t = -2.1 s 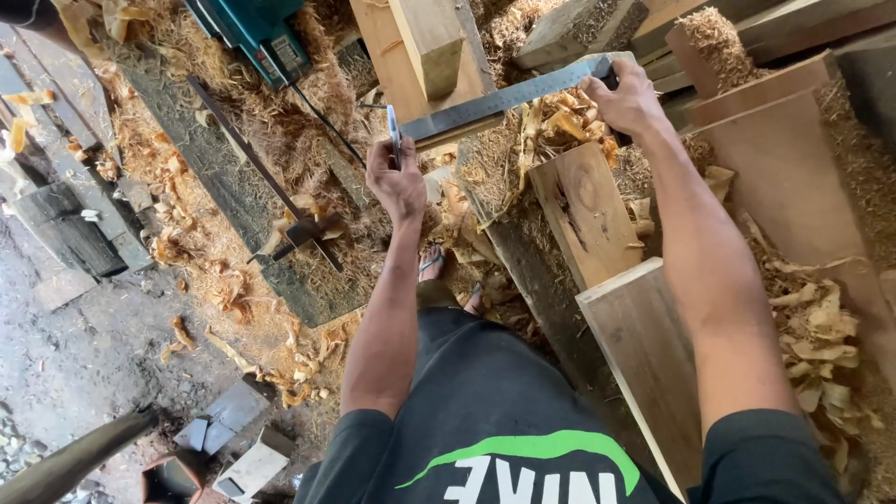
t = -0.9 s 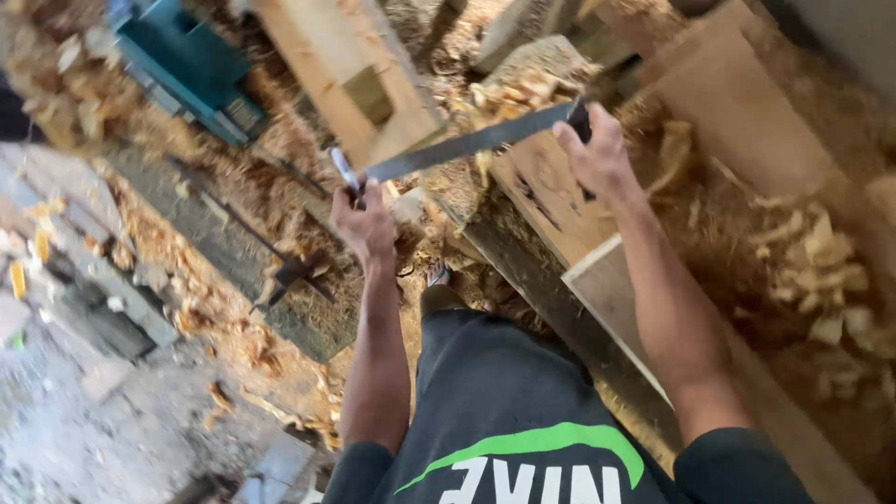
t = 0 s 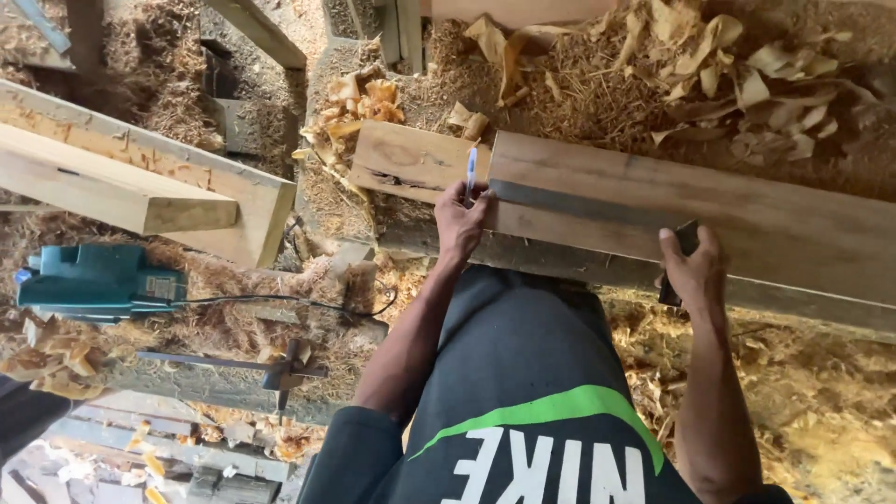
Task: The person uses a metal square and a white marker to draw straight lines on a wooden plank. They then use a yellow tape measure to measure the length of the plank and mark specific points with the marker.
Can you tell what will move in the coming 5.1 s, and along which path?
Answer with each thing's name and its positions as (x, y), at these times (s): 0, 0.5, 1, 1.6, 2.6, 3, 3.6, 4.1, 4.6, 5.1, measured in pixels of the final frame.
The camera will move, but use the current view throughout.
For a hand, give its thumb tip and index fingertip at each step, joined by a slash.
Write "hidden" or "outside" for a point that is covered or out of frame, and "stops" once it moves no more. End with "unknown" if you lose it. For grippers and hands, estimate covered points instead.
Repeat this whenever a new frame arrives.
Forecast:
metal try square with black handle: (605, 211) (601, 207) (603, 205) (605, 205) (610, 206) (609, 206) (611, 206) (610, 206) (627, 236) (611, 192)
white marker pen: (470, 174) (471, 171) (471, 171) (472, 172) (556, 160) (558, 166) (558, 167) (556, 166) (536, 223) (572, 246)
left hand: (491, 192)/(487, 187) (494, 191)/(489, 183) (493, 188)/(490, 184) (496, 191)/(490, 185) (583, 180)/(585, 171) (584, 182)/(586, 176) (582, 184)/(586, 177) (578, 184)/(582, 177) (545, 241)/(553, 229) (575, 272)/(579, 270)
right hand: (665, 234)/(677, 245) (665, 228)/(673, 241) (668, 227)/(676, 232) (668, 228)/(674, 240) (670, 225)/(676, 237) (668, 225)/(675, 238) (669, 224)/(675, 238) (668, 224)/(676, 236) (674, 236)/(681, 242) (660, 159)/(656, 131)

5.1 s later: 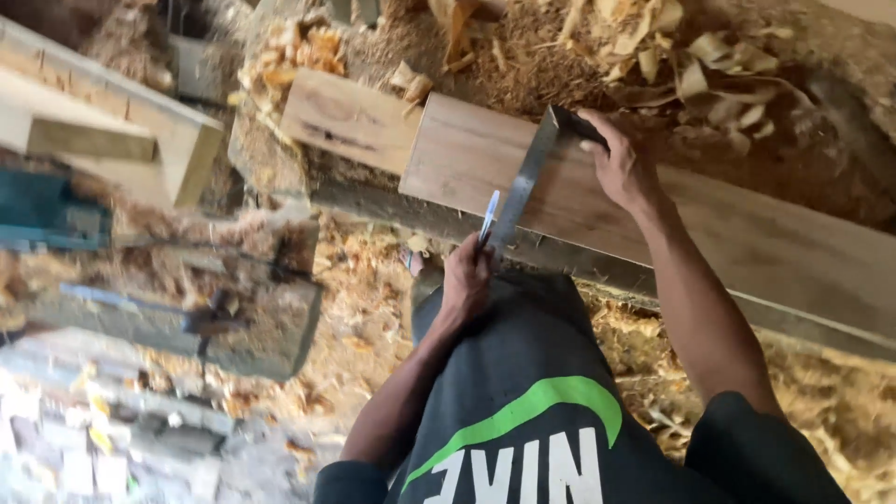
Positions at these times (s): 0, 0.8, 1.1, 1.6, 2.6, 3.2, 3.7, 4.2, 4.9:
metal try square with black handle: (528, 171) (517, 187) (517, 188) (516, 188) (516, 190) (517, 184) (542, 195) (725, 353) outside
white marker pen: (487, 223) (440, 234) (463, 204) (478, 165) (499, 153) (480, 229) (439, 255) (623, 312) outside
left hand: (487, 248)/(492, 248) (474, 213)/(475, 206) (480, 184)/(483, 178) (496, 150)/(497, 142) (519, 140)/(519, 128) (498, 218)/(495, 214) (508, 284)/(472, 251) (632, 356)/(648, 343) outside
right hand: (578, 141)/(576, 111) (593, 140)/(561, 121) (595, 141)/(561, 120) (595, 141)/(562, 120) (593, 137)/(560, 117) (585, 139)/(561, 118) (605, 144)/(605, 114) (758, 376)/(802, 340) outside

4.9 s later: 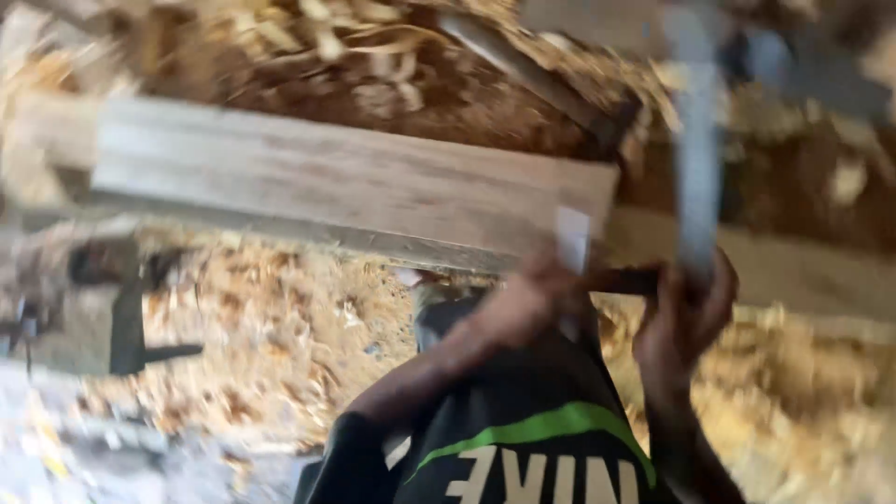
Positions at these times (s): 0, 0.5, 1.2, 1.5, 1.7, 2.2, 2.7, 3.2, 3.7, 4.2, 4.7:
metal try square with black handle: (697, 175) (820, 295) (590, 214) (607, 222) stops
white marker pen: (571, 252) (694, 263) (751, 434) (720, 434) (734, 425) (753, 361) (753, 327) (744, 313) (679, 199) (671, 221) (663, 297)
left hand: (562, 300)/(588, 276) (683, 307)/(715, 270) (570, 124)/(575, 118) (599, 152)/(604, 138) (596, 150)/(605, 123) (612, 181)/(605, 127) (612, 182)/(610, 127) (610, 179)/(610, 126) (607, 181)/(605, 132) stops
right hand: (673, 266)/(709, 248) (668, 310)/(662, 280) (762, 427)/(814, 436) (715, 418)/(728, 405) (714, 412)/(737, 398) (736, 345)/(748, 333) (745, 308)/(744, 304) (735, 299)/(738, 294) (677, 190)/(675, 184) (662, 208)/(659, 203) (653, 302)/(650, 304)

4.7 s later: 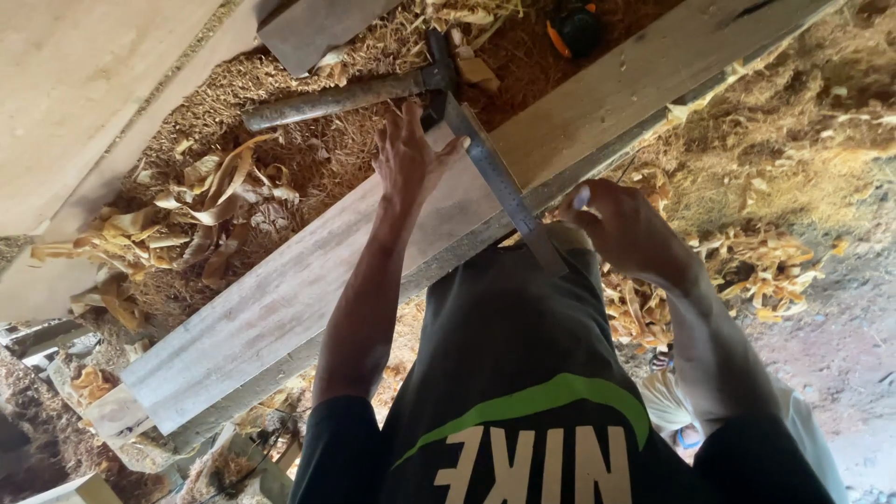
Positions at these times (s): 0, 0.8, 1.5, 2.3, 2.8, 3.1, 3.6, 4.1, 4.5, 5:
metal try square with black handle: (493, 169) (479, 68) (486, 158) (483, 156) (479, 149) (477, 149) (478, 151) stops
white marker pen: (571, 203) (457, 258) (397, 261) (408, 231) (401, 231) (398, 232) (397, 234) (339, 248) (350, 226) (356, 217)
left hand: (464, 144)/(420, 114) (473, 230)/(469, 139) (390, 235)/(381, 217) (420, 207)/(412, 208) (414, 199)/(403, 207) (411, 199)/(401, 205) (414, 204)/(401, 208) (364, 211)/(355, 200) (383, 208)/(378, 207) (383, 209)/(379, 205)
right hand: (566, 214)/(567, 217) (518, 208)/(493, 189) (514, 131)/(500, 125) (502, 137)/(480, 132) (499, 133)/(489, 132) (495, 134)/(485, 131) (498, 135)/(487, 133) (502, 130)/(491, 131) (499, 135)/(487, 133) (491, 138)/(482, 137)

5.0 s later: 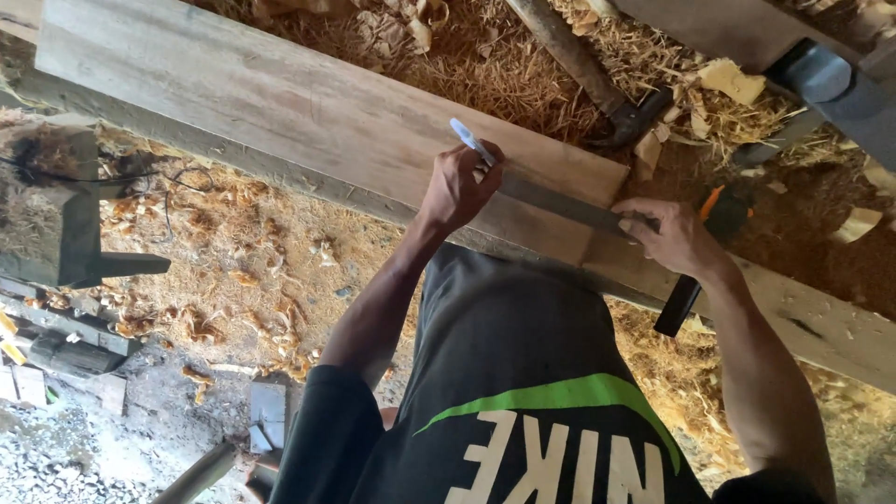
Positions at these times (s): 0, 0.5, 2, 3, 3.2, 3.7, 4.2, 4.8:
metal try square with black handle: (595, 217) (595, 216) (523, 386) (486, 186) stops
white marker pen: (475, 144) (475, 143) (493, 373) (516, 351) (518, 349) (535, 336) (540, 332) (583, 309)
left hand: (499, 166)/(502, 160) (500, 167)/(502, 159) (497, 383)/(506, 384) (477, 90)/(478, 91) (479, 93)/(480, 91) (480, 96)/(484, 87) (495, 136)/(477, 75) (493, 139)/(484, 74)
right hand: (623, 220)/(613, 208) (624, 219)/(614, 205) (466, 347)/(480, 340) (499, 348)/(496, 342) (507, 345)/(529, 327) (519, 339)/(533, 321) (522, 334)/(526, 321) (578, 302)/(581, 294)

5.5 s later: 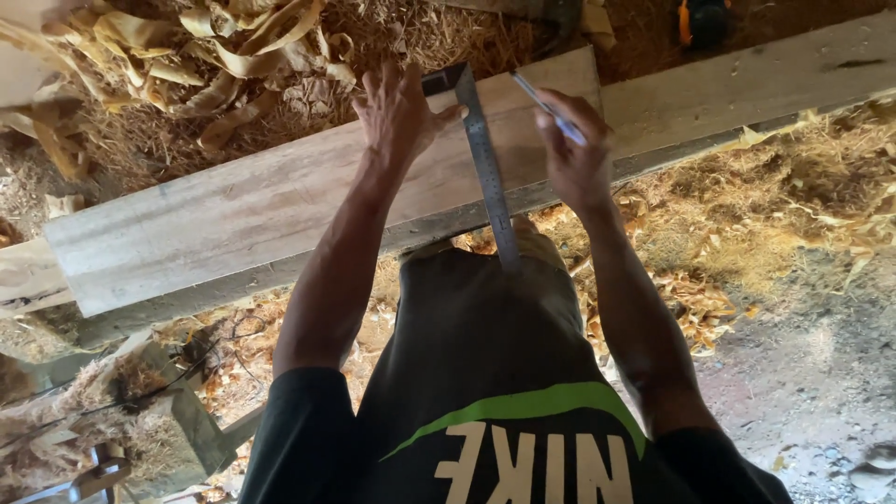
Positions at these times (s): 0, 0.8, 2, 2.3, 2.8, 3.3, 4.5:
metal try square with black handle: (482, 148) (485, 150) (483, 151) (483, 150) (487, 155) (460, 0) (429, 50)
white marker pen: (549, 109) (542, 187) (525, 108) (520, 131) (627, 219) (656, 30) (297, 261)
wide wooden plank: (336, 185) (336, 185) (336, 185) (336, 185) (336, 185) (336, 185) (318, 218)
left hand: (463, 112)/(418, 70) (464, 109)/(429, 74) (482, 142)/(425, 56) (482, 142)/(423, 57) (459, 114)/(435, 62) (393, 50)/(368, 24) (317, 239)/(299, 258)
right hand: (542, 112)/(540, 94) (535, 195)/(528, 177) (517, 113)/(514, 92) (506, 133)/(502, 121) (619, 212)/(611, 223) (659, 10)/(650, 9) (400, 148)/(405, 142)

